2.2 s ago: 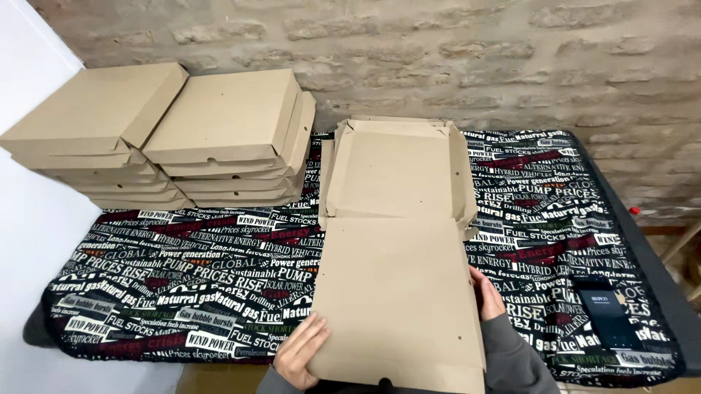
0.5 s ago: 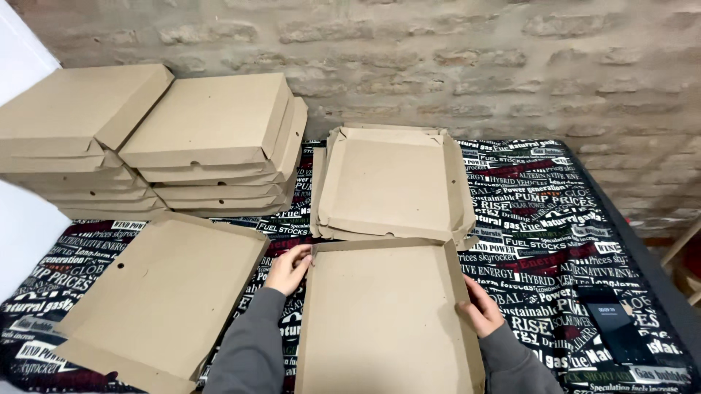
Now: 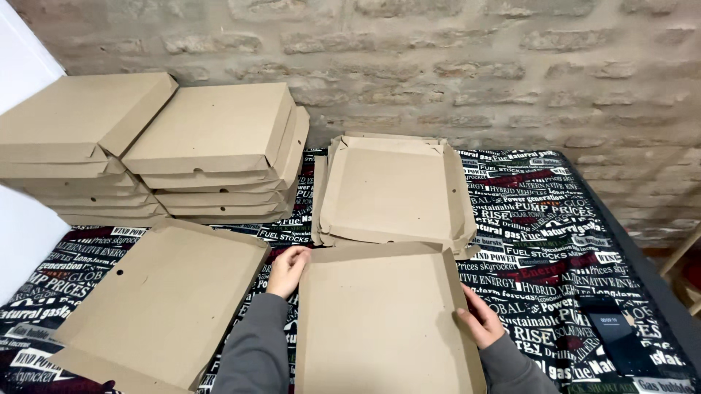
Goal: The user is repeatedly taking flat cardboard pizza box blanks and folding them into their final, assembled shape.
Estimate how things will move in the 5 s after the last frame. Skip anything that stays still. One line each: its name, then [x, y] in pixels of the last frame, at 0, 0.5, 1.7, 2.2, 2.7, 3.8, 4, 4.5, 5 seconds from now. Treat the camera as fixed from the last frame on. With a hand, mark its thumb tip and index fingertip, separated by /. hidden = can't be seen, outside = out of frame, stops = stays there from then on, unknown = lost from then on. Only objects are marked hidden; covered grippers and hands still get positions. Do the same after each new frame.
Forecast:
cardboard pizza box lid: [164, 304] [164, 304] [164, 304] [164, 304] [164, 304] [249, 320] [348, 310] [370, 272] [385, 218]
cardboard pizza box base: [386, 326] [399, 300] [380, 262] [379, 260] [400, 231] [395, 204] [406, 175] stops
left hand: [305, 255]/[311, 254] [323, 317]/[324, 290] [306, 337]/[291, 294] [303, 317]/[299, 296] [323, 242]/[315, 236] [305, 386]/[310, 384] outside outside/[370, 373] [325, 248]/[324, 235]
right hand: [463, 311]/[463, 284] [494, 304]/[499, 288] [457, 330]/[456, 294] [464, 325]/[468, 287] [477, 264]/[485, 242] [442, 256]/[440, 248] [445, 259]/[415, 276] [451, 279]/[438, 254] [467, 244]/[464, 235]

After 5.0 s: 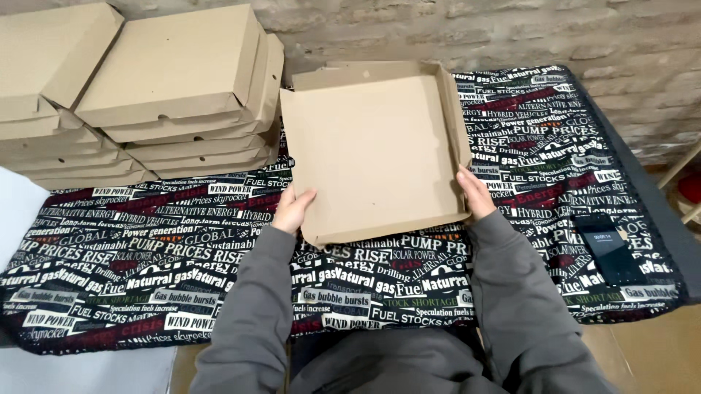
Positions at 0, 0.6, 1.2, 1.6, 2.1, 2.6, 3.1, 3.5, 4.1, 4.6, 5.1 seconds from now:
cardboard pizza box lid: [375, 153] [349, 152] [365, 175] [383, 232] [381, 231] [382, 196] [365, 167] [362, 165] [371, 154] [394, 137] [398, 131]
left hand: [314, 190]/[313, 177] [304, 189]/[299, 181] [302, 195]/[302, 188] [318, 214]/[321, 208] [314, 212]/[317, 205] [305, 201]/[304, 189] [293, 188]/[290, 188] [281, 183]/[285, 184] [245, 154]/[236, 147] [206, 119]/[205, 80] [213, 120]/[208, 92]
right hand: [462, 173]/[460, 164] [448, 186]/[444, 173] [478, 169]/[448, 172] [478, 169]/[471, 169] [472, 188]/[464, 176] [460, 183]/[486, 158] [430, 218]/[437, 193] [394, 221]/[390, 217] [420, 196]/[414, 189] [410, 200]/[413, 182] [408, 186]/[404, 181]

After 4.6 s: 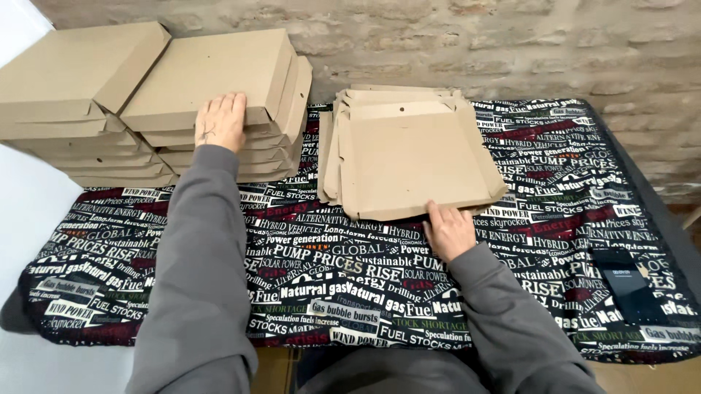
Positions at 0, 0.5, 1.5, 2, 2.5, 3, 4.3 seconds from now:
cardboard pizza box lid: [416, 159] [421, 152] [420, 119] stops
cardboard pizza box lid: [208, 79] [208, 81] [398, 207] [399, 228] [405, 222] [400, 235] [377, 175]
left hand: [236, 130]/[240, 94] [243, 132]/[242, 106] [343, 289]/[353, 278] [320, 245]/[325, 211] [324, 238]/[322, 221] [330, 235]/[334, 236] [291, 187]/[300, 171]
right hand: [426, 220]/[430, 203] [424, 207]/[421, 201] [484, 189]/[468, 182] [466, 200]/[467, 202] [479, 198]/[480, 190] [461, 194]/[466, 202] [460, 209]/[456, 181]

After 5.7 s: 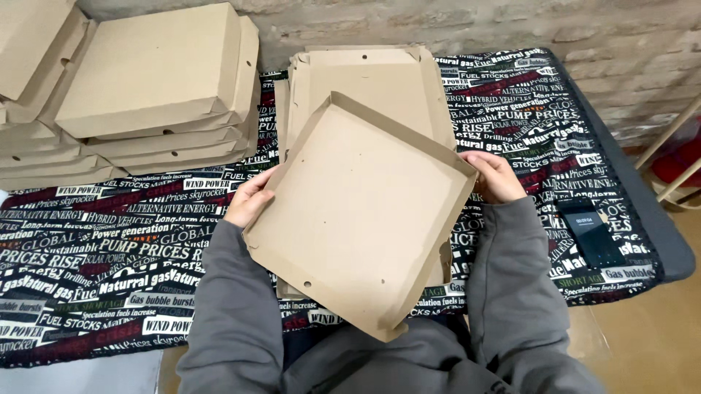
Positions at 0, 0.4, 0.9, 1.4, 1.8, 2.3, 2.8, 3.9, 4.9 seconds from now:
cardboard pizza box lid: [359, 213] [355, 225] [354, 208] [346, 126] [361, 111] [352, 102] [357, 125] [345, 46] [345, 46]
cardboard pizza box base: [289, 287] [289, 287] [289, 287] [289, 287] [289, 287] [289, 287] [289, 287] [360, 227] [352, 227]
left hand: [273, 193]/[279, 165] [270, 192]/[278, 164] [264, 187]/[267, 161] [256, 168]/[254, 150] [290, 192]/[276, 153] [282, 192]/[268, 150] [280, 157]/[274, 149] [281, 164]/[286, 163] [243, 156]/[257, 164]
right hand: [471, 155]/[461, 152] [464, 188]/[452, 175] [470, 168]/[458, 147] [433, 172]/[431, 150] [443, 163]/[445, 139] [442, 160]/[448, 137] [452, 154]/[450, 142] [429, 184]/[424, 154] [421, 198]/[411, 167]

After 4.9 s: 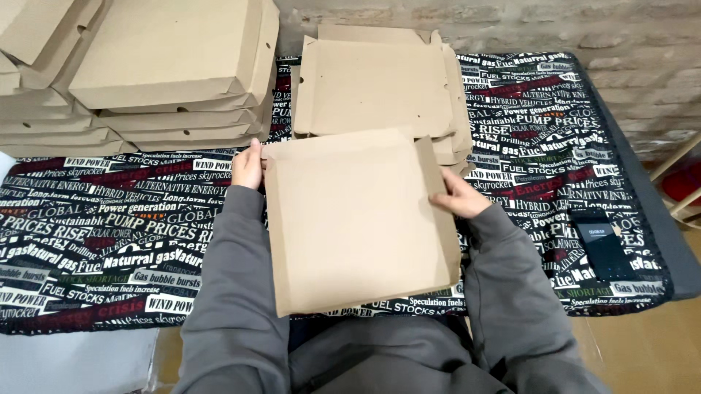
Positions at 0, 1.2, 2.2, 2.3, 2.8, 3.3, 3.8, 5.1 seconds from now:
cardboard pizza box base: [359, 221] [381, 112] [390, 107] [391, 108] [388, 84] [390, 82] [401, 104] [364, 104]
left hand: [254, 141]/[268, 150] [295, 162]/[293, 147] [334, 174]/[301, 129] [346, 179]/[332, 150] [341, 131]/[344, 121] [350, 143]/[355, 140] [347, 165]/[353, 154] [219, 98]/[227, 74]
right hand: [431, 197]/[424, 165] [456, 159]/[452, 154] [460, 157]/[472, 142] [462, 154]/[473, 141] [443, 161]/[451, 142] [434, 170]/[432, 160] [421, 181]/[429, 156] [420, 186]/[423, 159]

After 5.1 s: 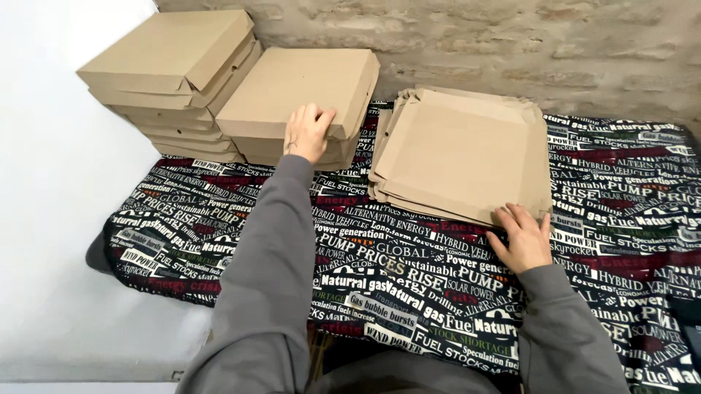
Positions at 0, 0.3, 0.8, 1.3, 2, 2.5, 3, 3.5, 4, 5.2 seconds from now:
cardboard pizza box lid: [298, 92] [348, 117] [479, 226] [454, 238] [445, 264] [470, 216] [500, 187] [464, 173] [449, 194] [432, 257]
left hand: [321, 129]/[332, 111] [366, 164]/[377, 156] [392, 268]/[404, 249] [357, 231]/[363, 208] [363, 218]/[362, 216] [367, 175]/[371, 159] [349, 158]/[326, 169] [364, 171]/[365, 160] [364, 200]/[360, 192] [334, 194]/[342, 190]
right hand: [489, 235]/[496, 210] [502, 220]/[507, 206] [545, 214]/[538, 203] [527, 226]/[541, 228] [531, 242]/[528, 246] [602, 231]/[591, 220] [700, 218]/[700, 264] [555, 207]/[580, 173] [527, 215]/[535, 197] [517, 241]/[509, 209]

